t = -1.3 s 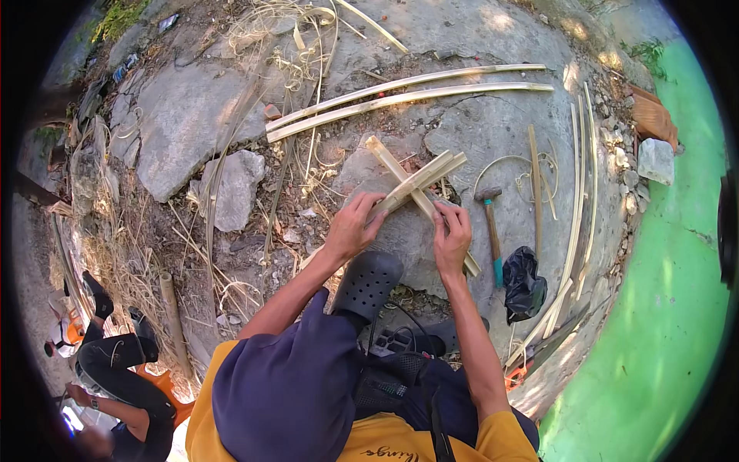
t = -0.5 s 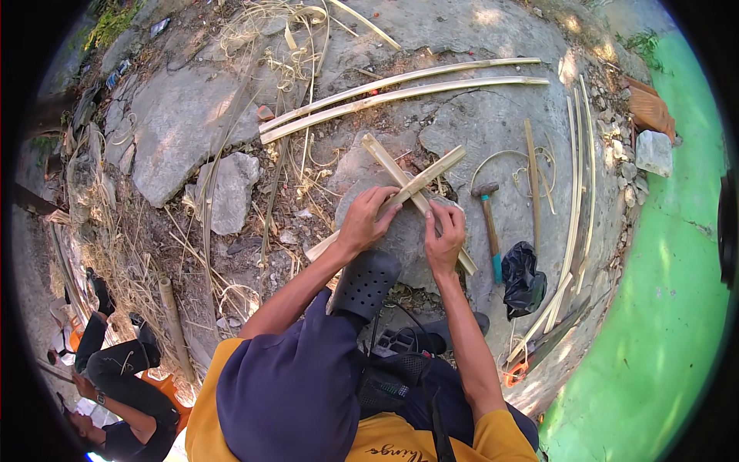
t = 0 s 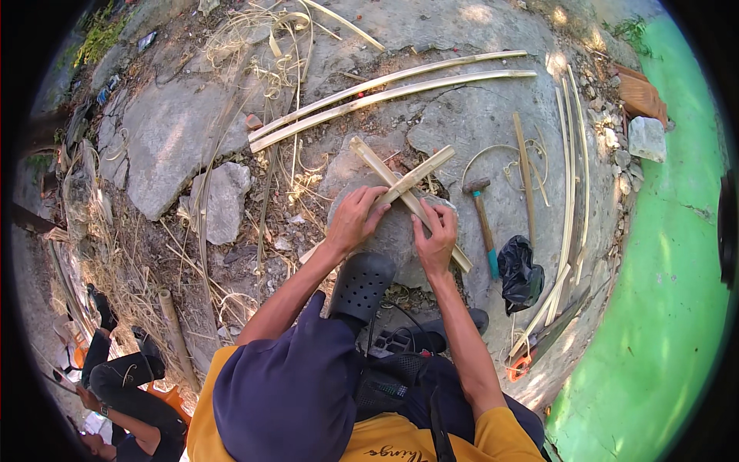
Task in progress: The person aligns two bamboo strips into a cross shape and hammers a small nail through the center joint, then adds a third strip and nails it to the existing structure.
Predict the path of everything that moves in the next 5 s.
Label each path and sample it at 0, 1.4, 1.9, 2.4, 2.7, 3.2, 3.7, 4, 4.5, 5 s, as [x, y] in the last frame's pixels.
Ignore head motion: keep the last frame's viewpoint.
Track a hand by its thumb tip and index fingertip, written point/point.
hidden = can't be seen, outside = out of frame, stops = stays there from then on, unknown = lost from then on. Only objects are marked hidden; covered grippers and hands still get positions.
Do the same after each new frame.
right hand: [415, 215]/[424, 197] [451, 257]/[460, 240] stops

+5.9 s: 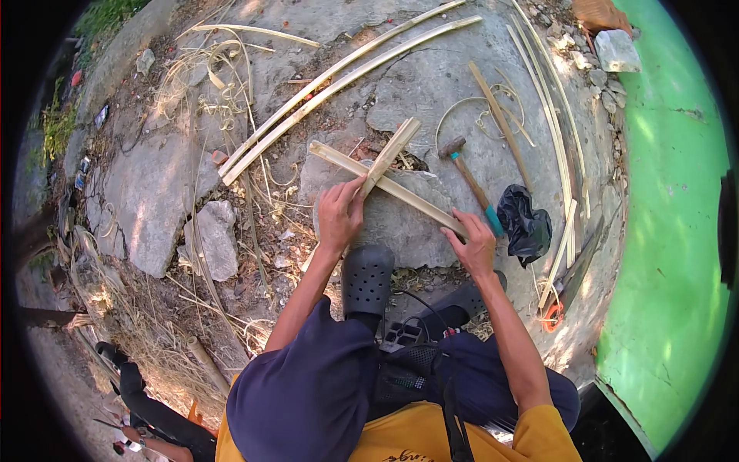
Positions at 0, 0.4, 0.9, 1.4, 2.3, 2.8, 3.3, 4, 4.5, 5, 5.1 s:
hammer with teal grip: [475, 186] [475, 186] [471, 183] [481, 173] [432, 213] [431, 204] [423, 201] [437, 206] [424, 200] [437, 222] [436, 223]
left hand: [361, 190]/[363, 175] [355, 190]/[359, 175] [360, 190]/[356, 182] [366, 190]/[358, 187] [367, 196]/[363, 192] stops
right hand: [450, 224]/[455, 209] [473, 222]/[469, 217] [476, 195]/[481, 183] [480, 196]/[476, 189] [445, 223]/[440, 209] [448, 218]/[442, 205] [446, 221]/[440, 208] [448, 216]/[443, 205] [444, 216]/[441, 206] [448, 228]/[444, 218] [450, 226]/[444, 216]

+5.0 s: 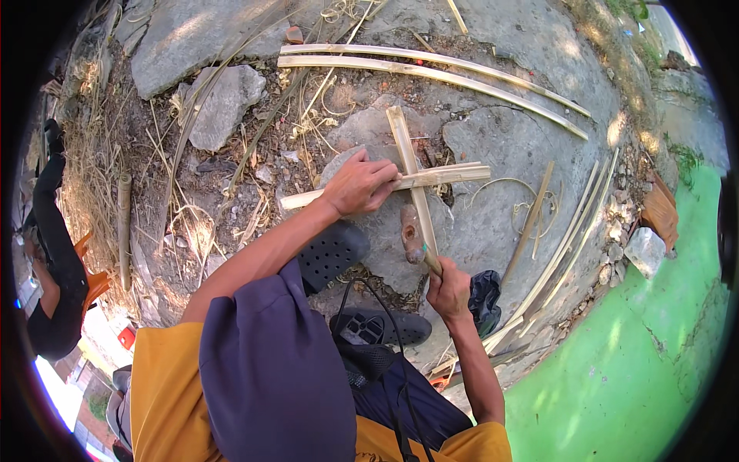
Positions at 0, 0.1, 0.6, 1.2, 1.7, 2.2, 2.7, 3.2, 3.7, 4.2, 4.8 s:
hammer with teal grip: [428, 256] [426, 256] [429, 253] [429, 250] [421, 257] [437, 228] [490, 219] [462, 180] [440, 166] [437, 169] [449, 225]
right hand: [429, 267]/[434, 257] [431, 266]/[435, 255] [434, 261]/[438, 251] [433, 262]/[437, 252] [428, 265]/[432, 253] [437, 252]/[443, 242] [440, 219]/[463, 224] [416, 184]/[443, 186] [419, 185]/[435, 178] [418, 183]/[433, 175] [448, 242]/[453, 235]

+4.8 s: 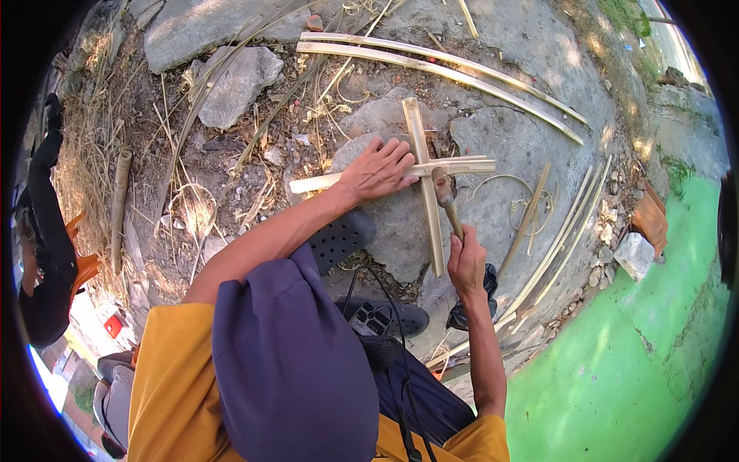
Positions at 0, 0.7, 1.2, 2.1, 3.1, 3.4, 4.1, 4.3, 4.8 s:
hammer with teal grip: [453, 216] [447, 229] [447, 217] [445, 222] [451, 230] [448, 232] [481, 221] [502, 231] [486, 237]
short bamboo strip: [393, 173] [394, 174] [395, 173] [396, 172] [396, 172] [398, 171] [396, 172] [405, 174] [405, 188]
left hand: [414, 175]/[402, 160] [409, 177]/[399, 163] [408, 177]/[397, 163] [408, 177]/[398, 163] [409, 176]/[398, 162] [410, 175]/[399, 161] [406, 175]/[399, 160] [406, 182]/[400, 170] [395, 195]/[398, 181]
right hand: [451, 232]/[456, 225] [450, 243]/[456, 234] [454, 235]/[458, 226] [448, 237]/[454, 231] [449, 241]/[456, 239] [447, 241]/[453, 238] [474, 237]/[475, 234] [494, 239]/[492, 241] [483, 241]/[484, 243]

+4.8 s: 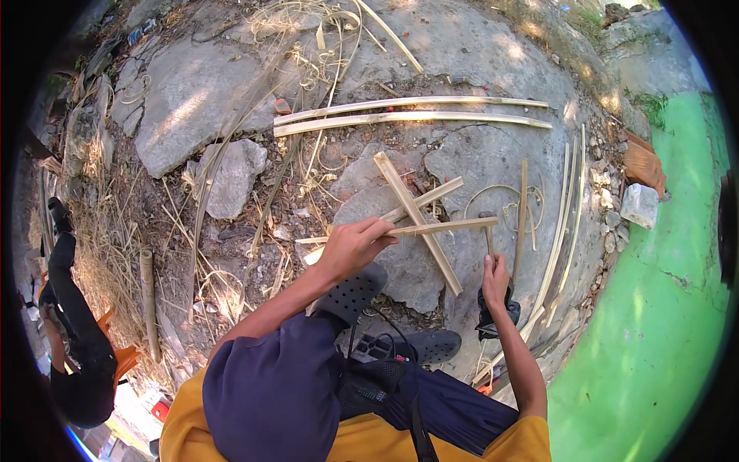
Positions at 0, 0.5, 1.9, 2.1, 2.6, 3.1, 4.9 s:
short bamboo strip: [398, 232] [399, 233] [345, 216] [317, 198] [261, 136] [329, 187] [391, 233]
short bamboo strip: [420, 222] [420, 222] [420, 220] [405, 201] [416, 151] [434, 221] [413, 238]
bamboo cross: [411, 208] [411, 208] [411, 205] [391, 182] [331, 95] [325, 99] [325, 99]
left hand: [392, 240]/[390, 228] [396, 238]/[400, 225] [346, 241]/[333, 222] [327, 219]/[312, 205] [282, 151]/[268, 141] [337, 201]/[320, 195] [389, 240]/[392, 223]
right hand: [488, 253]/[491, 255] [482, 259]/[489, 254] [427, 244]/[436, 232] [411, 222]/[420, 210] [418, 183]/[430, 171] [441, 257]/[451, 246] [415, 264]/[428, 250]

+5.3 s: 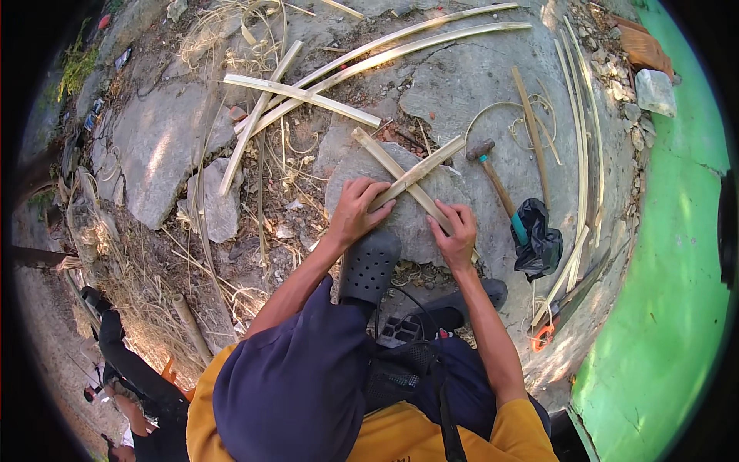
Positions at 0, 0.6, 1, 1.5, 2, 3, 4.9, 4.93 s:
short bamboo strip: [389, 193] [390, 194] [387, 198] [296, 133] [248, 125] [261, 116] [263, 109] [264, 109]
short bamboo strip: [416, 192] [416, 190] [416, 187] [348, 118] [301, 101] stops
left hand: [391, 202]/[389, 181] [392, 206]/[388, 182] [378, 213]/[370, 193] [294, 157]/[285, 138] [248, 141]/[239, 126] [260, 133]/[251, 116] stops
right hand: [430, 216]/[439, 198] [431, 217]/[439, 199] [435, 216]/[442, 200] [360, 134]/[362, 116] [312, 110]/[310, 95] stops

